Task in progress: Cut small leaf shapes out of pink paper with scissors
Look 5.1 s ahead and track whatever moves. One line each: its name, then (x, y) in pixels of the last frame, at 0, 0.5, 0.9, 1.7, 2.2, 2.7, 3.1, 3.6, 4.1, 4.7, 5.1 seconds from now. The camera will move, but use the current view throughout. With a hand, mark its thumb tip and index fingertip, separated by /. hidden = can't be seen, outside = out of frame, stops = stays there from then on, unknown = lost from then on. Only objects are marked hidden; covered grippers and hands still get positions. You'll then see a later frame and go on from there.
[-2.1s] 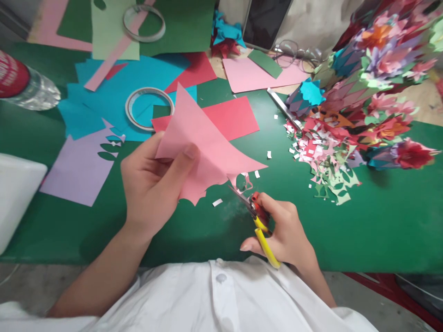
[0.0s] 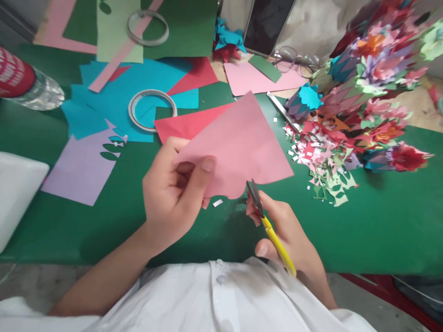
scissors with yellow and red handles: (263, 219) (263, 217) (262, 217) (268, 214) (263, 218) (260, 220) (259, 220) (255, 220) stops
pink paper sheet with cutouts: (239, 149) (252, 163) (252, 162) (283, 158) (285, 168) (278, 177) (274, 180) (267, 180) (262, 188) (259, 190) (254, 190)
left hand: (215, 161)/(205, 172) (228, 171)/(221, 182) (231, 172)/(222, 176) (251, 193)/(249, 208) (242, 190)/(236, 211) (234, 186)/(228, 209) (232, 186)/(226, 209) (228, 188)/(224, 211) (221, 188)/(222, 211) (222, 181)/(216, 207) (220, 182)/(212, 208)
right hand: (256, 254)/(252, 222) (263, 253)/(251, 226) (263, 255)/(252, 230) (270, 251)/(253, 227) (264, 256)/(251, 231) (256, 260)/(252, 233) (254, 259)/(253, 234) (251, 258)/(257, 237) (247, 254)/(251, 233) (246, 248)/(248, 232) (246, 248)/(248, 236)

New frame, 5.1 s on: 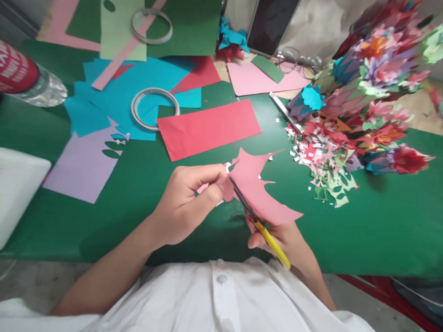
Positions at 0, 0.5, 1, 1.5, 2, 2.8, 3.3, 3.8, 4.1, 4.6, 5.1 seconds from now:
scissors with yellow and red handles: (255, 219) (252, 219) (252, 216) (265, 213) (274, 210) (261, 218) (261, 220) (311, 224) (362, 151) (321, 144) (304, 145)
pink paper sheet with cutouts: (258, 189) (255, 190) (251, 189) (271, 173) (293, 171) (263, 180) (254, 182) (254, 164) (291, 135) (268, 152) (255, 179)
small pink paper leaf: (227, 189) (227, 189) (223, 188) (222, 193) (199, 173) hidden hidden hidden hidden hidden hidden
left hand: (223, 181)/(215, 207) (229, 178)/(216, 206) (227, 173)/(215, 202) (220, 179)/(212, 206) (203, 172)/(194, 180) (239, 200)/(243, 182) (231, 185)/(235, 192) (236, 177)/(234, 183) (287, 155)/(262, 160) (247, 140)/(247, 152) (257, 186)/(230, 200)
right hand: (248, 248)/(249, 236) (243, 267)/(248, 234) (241, 247)/(246, 227) (256, 233)/(264, 235) (265, 226)/(265, 230) (256, 242)/(257, 241) (283, 248)/(260, 248) (327, 264)/(275, 239) (305, 155)/(301, 156) (286, 150)/(284, 150) (279, 159)/(273, 163)

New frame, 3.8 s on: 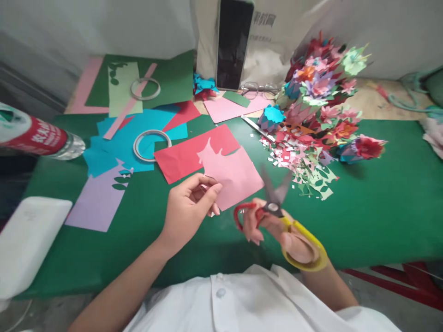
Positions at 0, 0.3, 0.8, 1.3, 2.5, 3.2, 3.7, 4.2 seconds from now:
scissors with yellow and red handles: (277, 212) (296, 151) (280, 149) (266, 153) (247, 175) (248, 176) (246, 177) (246, 179)
pink paper sheet with cutouts: (230, 174) (247, 148) (240, 163) (235, 186) (198, 147) (191, 143) (194, 145) (195, 147)
left hand: (218, 187)/(217, 192) (246, 163)/(231, 170) (220, 157)/(224, 166) (238, 191)/(218, 207) (222, 159)/(232, 178) (215, 156)/(222, 173) (215, 158)/(220, 176) (219, 159)/(224, 176)
right hand: (282, 237)/(258, 233) (258, 161)/(262, 162) (254, 159)/(256, 158) (247, 167)/(248, 171) (247, 191)/(235, 189) (250, 191)/(237, 191) (247, 196)/(238, 194) (246, 194)/(237, 193)

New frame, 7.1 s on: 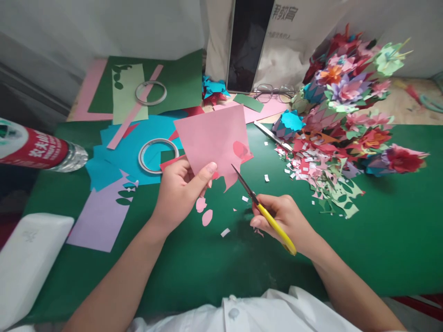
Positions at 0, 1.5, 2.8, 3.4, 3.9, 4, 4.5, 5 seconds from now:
scissors with yellow and red handles: (258, 204) (250, 213) (251, 208) (254, 211) stops
pink paper sheet with cutouts: (215, 144) (226, 152) (224, 160) (238, 154) (227, 163) (229, 162) (235, 162) (233, 164)
left hand: (213, 166)/(207, 182) (218, 164)/(208, 181) (226, 175)/(220, 191) (224, 181)/(219, 196) (227, 188)/(215, 205) (228, 189)/(215, 206) (232, 190)/(222, 205) (230, 192)/(217, 208)
right hand: (243, 222)/(263, 222) (240, 235)/(264, 232) (242, 222)/(257, 230) (255, 234)/(260, 230) (264, 241)/(266, 230) (270, 246)/(266, 231) (269, 247)/(266, 230) (256, 238)/(267, 230)

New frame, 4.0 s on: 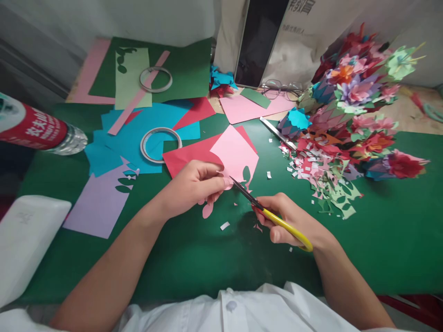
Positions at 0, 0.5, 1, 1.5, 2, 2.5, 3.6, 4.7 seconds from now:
scissors with yellow and red handles: (260, 207) (260, 206) (259, 207) (259, 207) (261, 206) (261, 207) (273, 192) (268, 199)
pink paper sheet with cutouts: (235, 154) (242, 154) (240, 156) (238, 155) (237, 157) (233, 164) (264, 173) (262, 173)
small pink paper leaf: hidden hidden hidden (230, 186) (227, 186) (226, 186) (230, 174) (235, 177)
left hand: (232, 182)/(218, 198) (237, 182)/(225, 197) (234, 185)/(220, 199) (234, 185)/(229, 197) (230, 182)/(220, 194) (229, 185)/(213, 198) (231, 174)/(231, 181) (236, 179)/(225, 179)
right hand: (273, 238)/(266, 226) (272, 239)/(266, 225) (258, 231)/(268, 225) (248, 228)/(273, 222) (247, 229)/(274, 220) (248, 228)/(274, 222) (291, 199)/(264, 214) (251, 218)/(262, 208)

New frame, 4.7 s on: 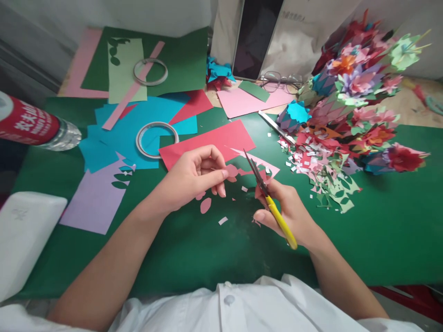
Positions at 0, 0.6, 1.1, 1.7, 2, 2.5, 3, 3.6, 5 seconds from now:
scissors with yellow and red handles: (266, 194) (257, 201) (258, 200) (259, 200) (259, 200) (265, 197) (262, 198) stops
pink paper sheet with cutouts: (260, 167) (247, 168) (247, 168) (245, 164) (246, 165) (253, 172) (254, 179) (254, 165) (256, 173)
small pink paper leaf: (232, 172) (233, 173) (233, 173) (234, 173) (238, 176) (240, 177) (246, 179) (245, 181) (237, 177)
left hand: (233, 174)/(222, 173) (231, 173)/(225, 173) (232, 177)/(228, 174) (236, 173)/(233, 173) (241, 178)/(236, 178) (243, 176)/(233, 177) (251, 179)/(237, 180) (247, 181)/(236, 182) (241, 176)/(235, 182)
right hand: (248, 212)/(260, 203) (237, 219)/(256, 205) (236, 219)/(255, 201) (237, 219)/(252, 198) (238, 215)/(250, 196) (253, 219)/(252, 204) (268, 227)/(239, 204) (261, 225)/(253, 214) (253, 222)/(263, 219)

